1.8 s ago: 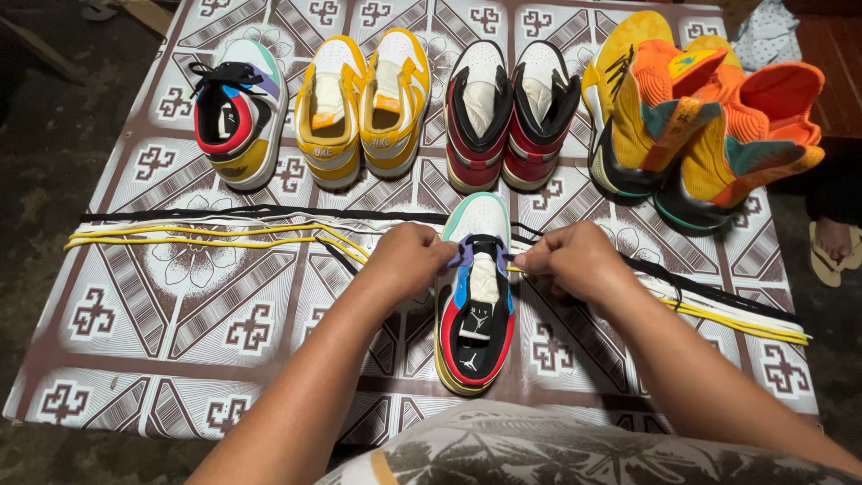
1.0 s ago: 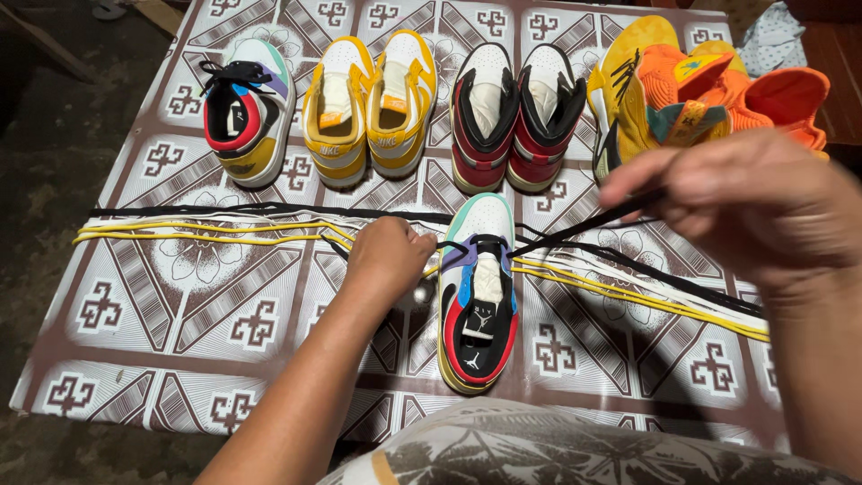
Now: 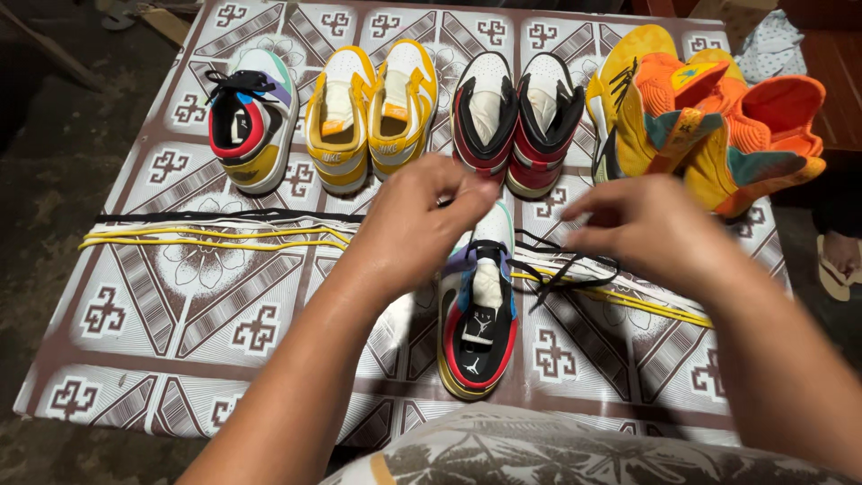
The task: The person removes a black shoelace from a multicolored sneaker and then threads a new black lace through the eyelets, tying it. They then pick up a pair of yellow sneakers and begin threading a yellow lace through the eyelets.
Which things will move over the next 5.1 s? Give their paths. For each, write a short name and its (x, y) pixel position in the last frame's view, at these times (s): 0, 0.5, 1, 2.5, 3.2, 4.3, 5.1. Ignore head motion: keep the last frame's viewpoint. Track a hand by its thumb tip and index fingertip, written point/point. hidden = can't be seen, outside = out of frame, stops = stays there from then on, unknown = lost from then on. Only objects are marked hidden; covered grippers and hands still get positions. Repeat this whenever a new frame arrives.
black shoelace: (493, 252) (478, 270) (447, 242) (501, 259) (500, 259) (502, 257) (570, 269)
left hand: (491, 190)/(475, 205) outside/(562, 62) (510, 6)/(522, 40) (490, 263)/(483, 270) (489, 260)/(483, 272) (499, 266)/(493, 272) (500, 265)/(481, 270)
right hand: (565, 241)/(565, 218) (493, 247)/(488, 230) (489, 277)/(514, 289) (520, 278)/(511, 275) (518, 279)/(511, 275) (525, 268)/(513, 273) (742, 285)/(733, 296)

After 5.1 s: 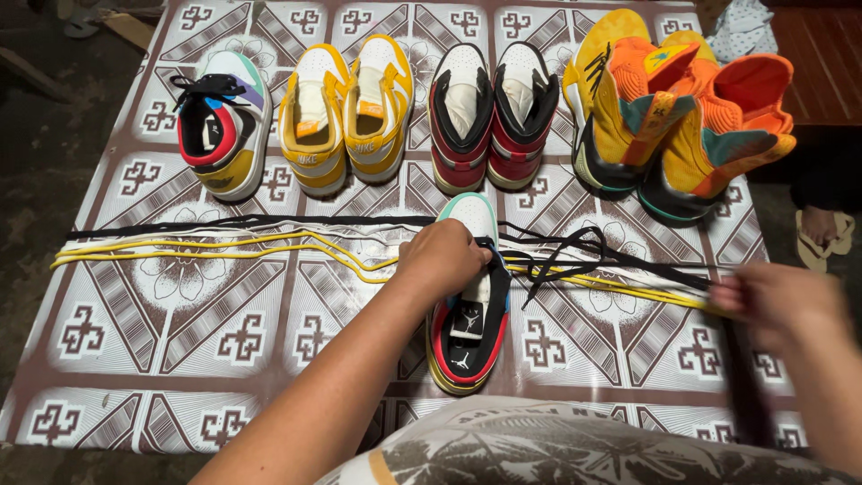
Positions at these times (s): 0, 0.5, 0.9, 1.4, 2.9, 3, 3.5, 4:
black shoelace: (559, 256) (520, 256) (507, 257) (496, 261) (498, 256) (498, 256) (514, 266) (504, 256)
left hand: (488, 256)/(469, 262) (497, 264)/(484, 266) (485, 255)/(474, 254) (459, 251)/(461, 249) (474, 256)/(479, 244) (476, 255)/(478, 247) (500, 251)/(497, 245) (514, 256)/(497, 265)
right hand: (728, 263)/(719, 274) (532, 270)/(525, 255) (530, 270)/(532, 271) (531, 278)/(528, 281) (524, 273)/(523, 275) stops

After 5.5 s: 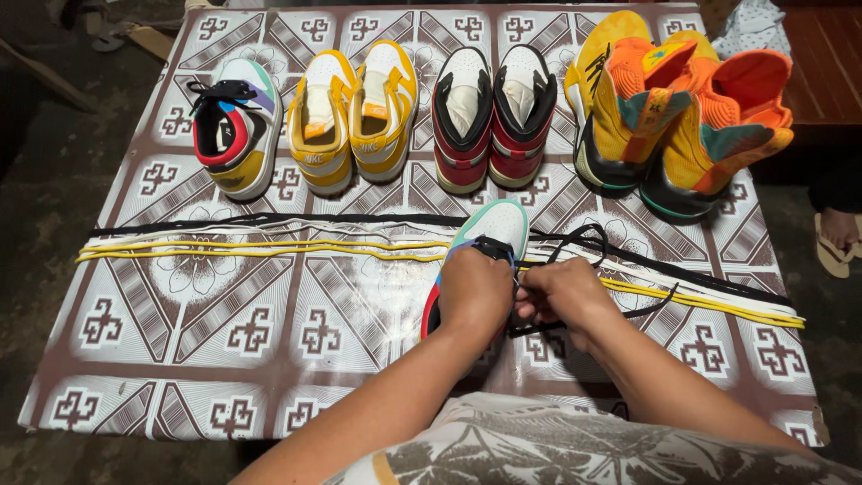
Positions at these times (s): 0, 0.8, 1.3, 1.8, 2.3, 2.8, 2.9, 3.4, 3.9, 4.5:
multicolored low-top sneaker: (475, 283) (476, 281) (470, 279) (465, 274) (465, 274) (461, 272) (460, 270) (465, 275) (471, 278) (476, 287)
black shoelace: (509, 259) (511, 261) (504, 254) (494, 246) (494, 248) (490, 247) (491, 251) (492, 248) (505, 255) (508, 251)
left hand: (498, 264)/(500, 282) (499, 264)/(498, 276) (481, 256)/(472, 259) (495, 251)/(499, 270) (490, 250)/(492, 260) (484, 248)/(485, 257) (477, 243)/(485, 260) (493, 249)/(498, 262) (501, 260)/(503, 269) (510, 268)/(497, 272)
right hand: (525, 276)/(521, 291) (524, 269)/(528, 286) (513, 266)/(511, 274) (515, 265)/(520, 265) (513, 266)/(509, 266) (508, 262)/(512, 270) (505, 266)/(506, 271) (515, 259)/(514, 263) (530, 271)/(531, 274) (521, 247)/(517, 255)

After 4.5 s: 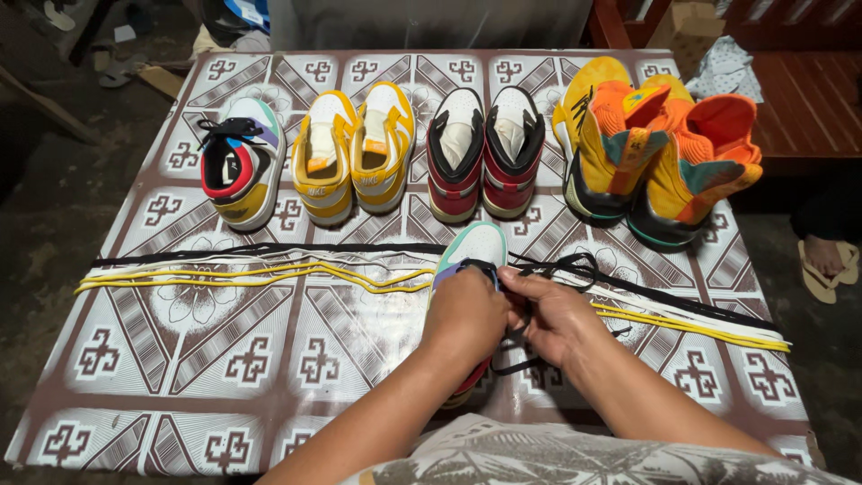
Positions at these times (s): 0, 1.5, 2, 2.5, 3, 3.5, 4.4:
multicolored low-top sneaker: (465, 310) (454, 332) (454, 332) (468, 332) (482, 328) stops
black shoelace: (496, 275) (572, 223) (564, 243) (515, 265) (477, 282) stops
left hand: (498, 292)/(486, 295) (559, 267)/(537, 241) (542, 274)/(533, 249) (453, 296)/(450, 283) (463, 299)/(468, 294) stops

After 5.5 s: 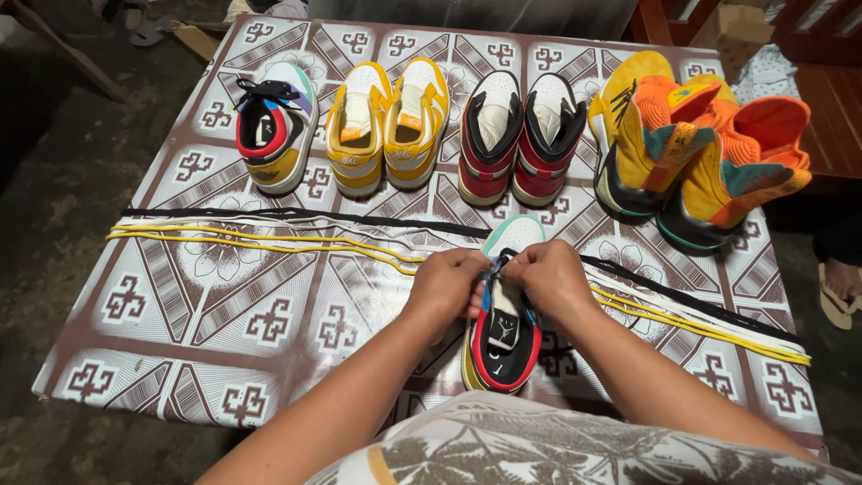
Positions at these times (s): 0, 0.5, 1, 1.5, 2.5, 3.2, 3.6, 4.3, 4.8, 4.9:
black shoelace: (498, 263) (503, 264) (482, 270) (504, 261) (504, 266) (513, 262) (508, 257) (561, 223) (564, 211) (540, 227)
left hand: (486, 266)/(492, 269) (467, 257)/(470, 263) (225, 304)/(217, 306) (404, 249)/(406, 241) (480, 274)/(470, 296) (468, 282)/(453, 286) (484, 256)/(473, 266) (653, 134)/(660, 161) (756, 74)/(767, 32) (663, 138)/(669, 94)
right hand: (506, 271)/(512, 279) (510, 297)/(530, 256) (539, 288)/(578, 228) (532, 280)/(543, 253) (522, 288)/(537, 277) (542, 278)/(545, 273) (529, 278)/(538, 280) (538, 288)/(539, 292) (536, 282)/(535, 282) (536, 282)/(535, 284)

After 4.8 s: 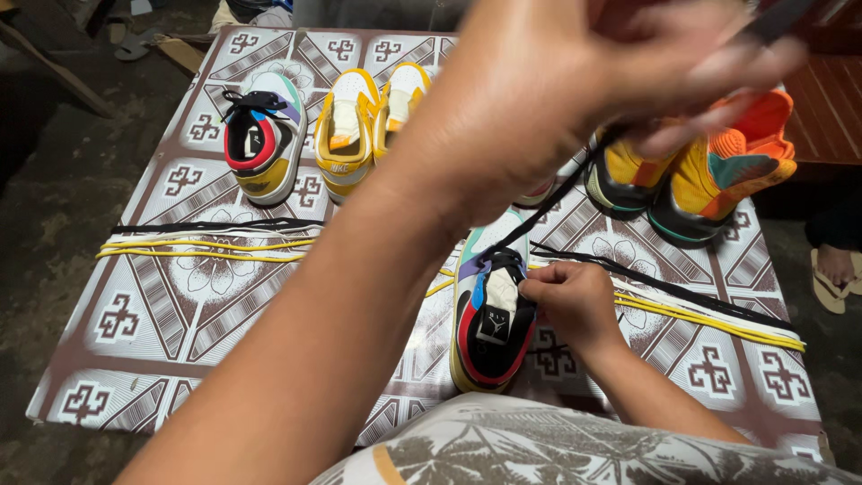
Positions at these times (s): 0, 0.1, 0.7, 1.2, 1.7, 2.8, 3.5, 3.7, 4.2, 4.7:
black shoelace: (536, 218) (518, 233) (509, 263) (509, 264) (508, 262) (506, 260) (569, 279) (574, 283) (511, 265) (518, 278)
left hand: (713, 77)/(723, 34) (634, 140)/(638, 96) (504, 273)/(490, 275) (513, 280)/(501, 286) (511, 280)/(500, 281) (508, 279)/(501, 281) (514, 284)/(497, 288) (517, 284)/(506, 288) (501, 297)/(465, 244) (480, 294)/(469, 266)
right hand: (525, 285)/(525, 285) (526, 285)/(525, 287) (538, 285)/(533, 283) (540, 284)/(534, 285) (537, 281)/(532, 282) (536, 285)/(527, 284) (706, 261)/(697, 268) (754, 268)/(761, 278) (538, 292)/(537, 291) (573, 299)/(568, 306)

